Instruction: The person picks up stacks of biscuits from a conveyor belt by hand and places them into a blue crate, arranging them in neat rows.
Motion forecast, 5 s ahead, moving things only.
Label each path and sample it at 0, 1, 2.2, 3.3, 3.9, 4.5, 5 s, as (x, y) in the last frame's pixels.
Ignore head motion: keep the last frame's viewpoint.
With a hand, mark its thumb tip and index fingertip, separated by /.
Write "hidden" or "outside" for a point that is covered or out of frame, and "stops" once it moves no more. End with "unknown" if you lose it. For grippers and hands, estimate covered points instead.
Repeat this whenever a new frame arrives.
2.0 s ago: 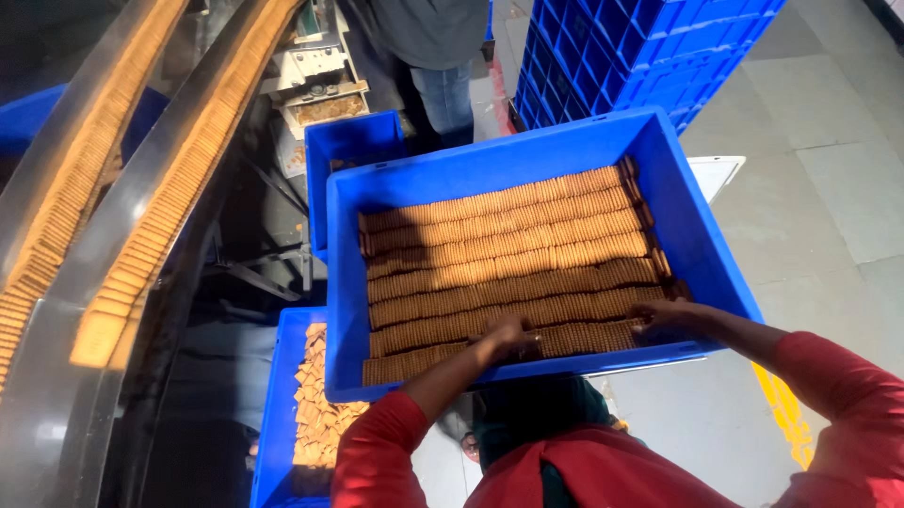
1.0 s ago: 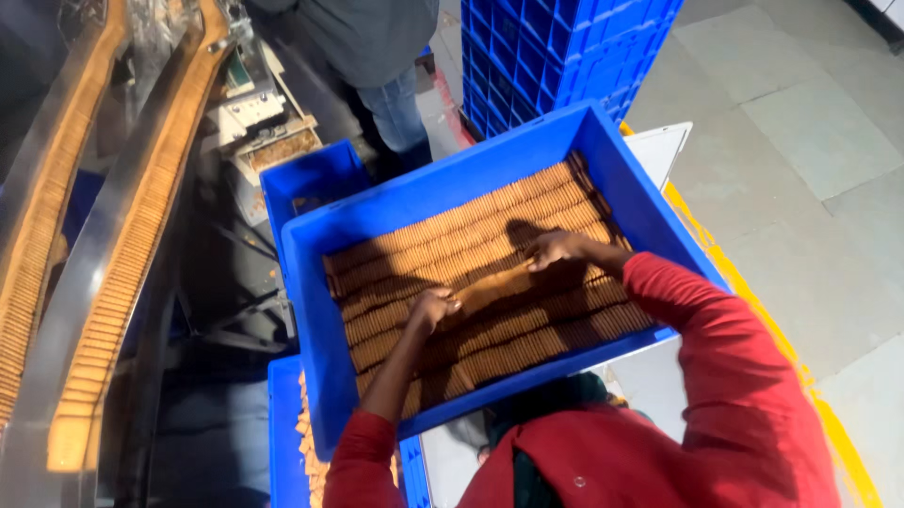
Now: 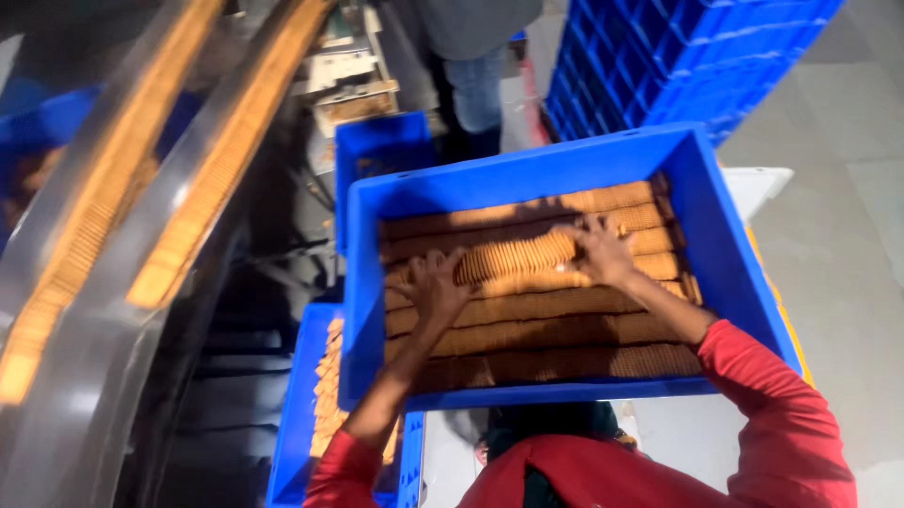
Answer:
stack of biscuits: (518, 257) outside hidden hidden hidden hidden hidden
short stack of biscuits: (452, 373) hidden (452, 360) (431, 313) outside (72, 489) (103, 403)
left hand: (478, 289)/(461, 252) outside (420, 351)/(416, 346) (415, 322)/(417, 298) outside outside (73, 506)/(39, 486)
right hand: (558, 273)/(553, 229) (128, 352)/(114, 359) (485, 351)/(494, 344) (447, 321)/(440, 287) (63, 481)/(43, 488) (155, 370)/(158, 368) (144, 265)/(128, 262)

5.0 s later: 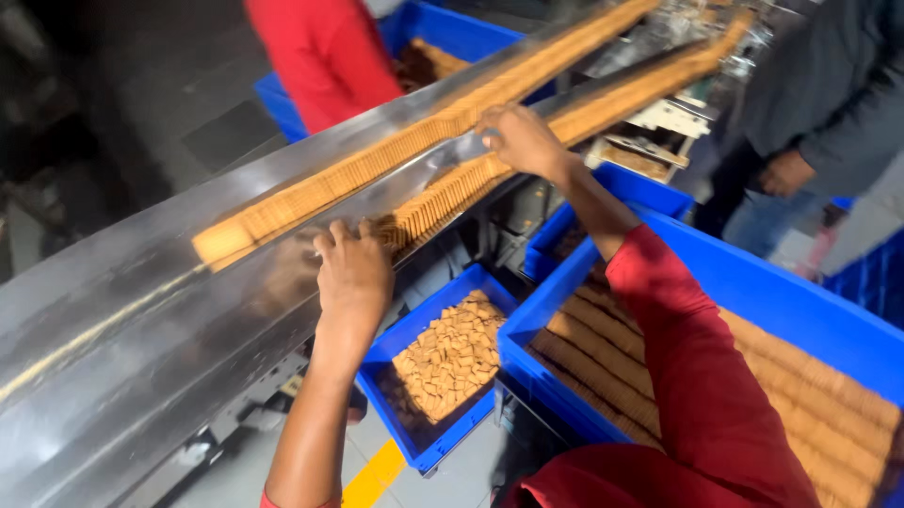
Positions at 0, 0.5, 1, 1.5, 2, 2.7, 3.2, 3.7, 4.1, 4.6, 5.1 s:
small handful of biscuits: hidden hidden hidden hidden (704, 346) (625, 320) (578, 301) (432, 197) (460, 172) (502, 157) (502, 158)
left hand: (373, 246)/(363, 221) (679, 190)/(713, 182) (700, 328)/(705, 313) (708, 332)/(707, 320) (714, 334)/(716, 337) (633, 304)/(637, 300) (571, 296)/(572, 272) (404, 192)/(398, 192) (453, 175)/(430, 164) (485, 160)/(470, 157) (486, 151)/(476, 152)
right hand: (487, 142)/(481, 134) outside (876, 417)/(884, 408) (883, 410)/(896, 406) (827, 405)/(869, 408) (901, 407)/(892, 416) (582, 307)/(578, 280) (554, 275)/(551, 251) (806, 322)/(809, 307) (552, 158)/(542, 152) (508, 165)/(510, 155)

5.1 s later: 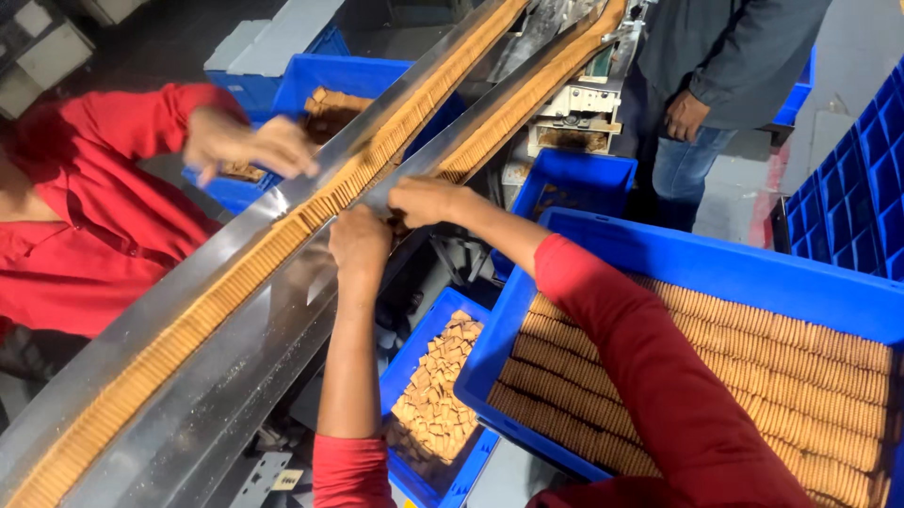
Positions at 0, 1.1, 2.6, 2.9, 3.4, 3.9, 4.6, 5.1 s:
stack of biscuits: hidden (742, 312) (723, 315) (735, 317) (739, 323) (733, 318) (683, 357) (512, 265)
left hand: (376, 222)/(368, 224) (692, 312)/(677, 280) (673, 315)/(657, 303) (682, 319)/(661, 291) (689, 311)/(665, 294) (688, 305)/(668, 286) (637, 363)/(644, 326) (450, 276)/(463, 244)
right hand: (404, 227)/(404, 215) (805, 326)/(849, 313) (798, 339)/(826, 331) (794, 330)/(830, 325) (789, 346)/(806, 335) (781, 346)/(797, 328) (719, 400)/(736, 361) (592, 268)/(580, 231)

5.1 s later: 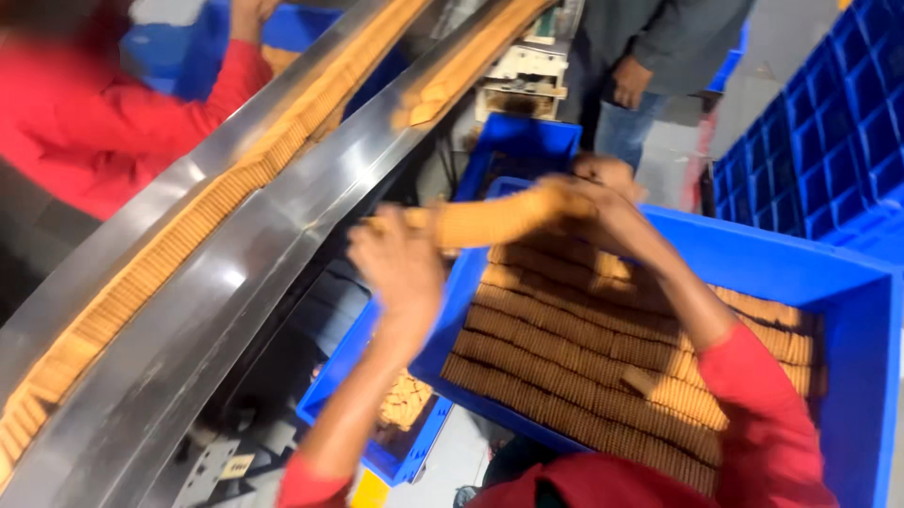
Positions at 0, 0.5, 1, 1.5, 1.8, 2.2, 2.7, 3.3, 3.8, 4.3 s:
stack of biscuits: (480, 222) (269, 265) (382, 158) (425, 118) hidden hidden hidden hidden hidden hidden
stack of biscuits: (559, 230) (559, 230) (559, 230) (559, 230) (559, 230) (576, 263) (570, 256) (576, 259) (572, 260) (549, 290)
left hand: (417, 233)/(431, 199) (217, 348)/(188, 321) (356, 197)/(313, 186) (404, 168)/(355, 132) (505, 185)/(499, 165) (525, 253)/(520, 254) (540, 243)/(526, 215) (543, 231)/(525, 217) (546, 266)/(535, 226) (521, 300)/(521, 274)
right hand: (558, 226)/(547, 189) (327, 192)/(319, 168) (433, 107)/(449, 92) (472, 58)/(485, 48) (595, 128)/(599, 129) (625, 271)/(622, 263) (608, 258)/(614, 258) (612, 265)/(622, 263) (595, 278)/(614, 254) (589, 311)/(584, 272)

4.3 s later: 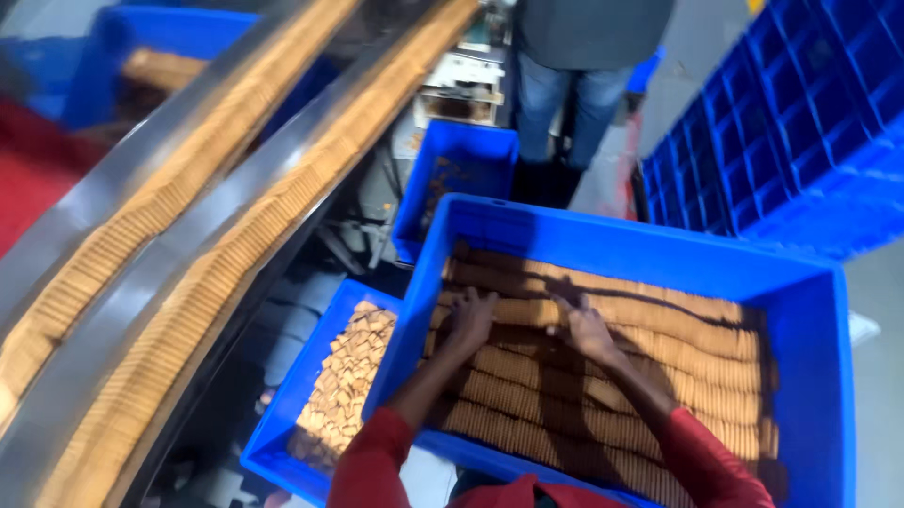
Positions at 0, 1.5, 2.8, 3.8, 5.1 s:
stack of biscuits: (521, 310) outside hidden hidden hidden
long stack of biscuits: (671, 302) hidden (651, 326) (663, 326) (610, 373)
left hand: (494, 322)/(493, 295) outside (609, 326)/(591, 307) (601, 323)/(592, 305) (569, 389)/(569, 345)
right hand: (563, 331)/(556, 291) outside/(47, 489) (702, 322)/(704, 312) (697, 348)/(714, 328) (633, 401)/(652, 357)

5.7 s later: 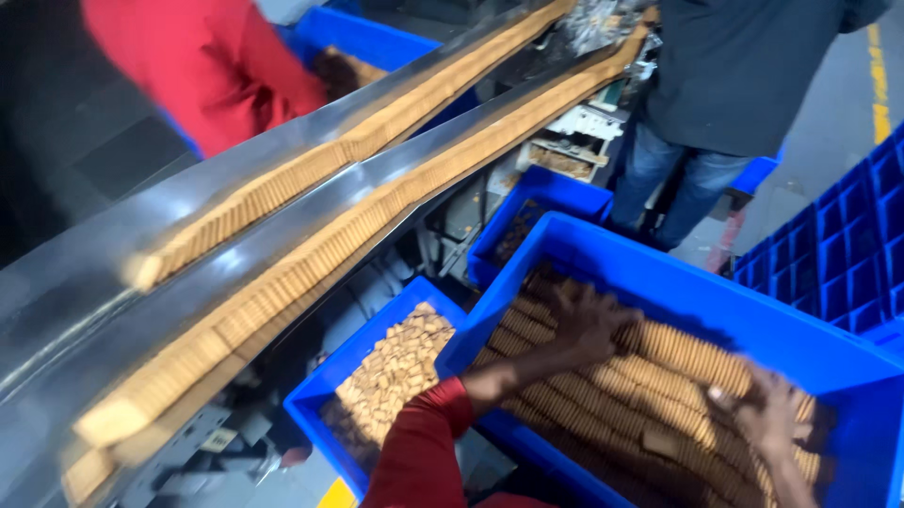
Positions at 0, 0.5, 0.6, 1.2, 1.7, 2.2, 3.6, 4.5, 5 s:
long stack of biscuits: (685, 356) (389, 251) (244, 305) outside outside (89, 485) (98, 445) hidden hidden
left hand: (614, 349)/(638, 317) (331, 296)/(324, 231) (195, 381)/(158, 306) outside outside outside (304, 487)/(334, 449) (464, 365)/(520, 413) (556, 248)/(570, 256)
right hand: (714, 391)/(739, 350) (478, 251)/(476, 191) (364, 274)/(344, 209) (83, 434)/(51, 448) (214, 374)/(211, 358) (324, 259)/(300, 244) (468, 354)/(460, 336) (756, 482)/(740, 440) (632, 360)/(622, 340)

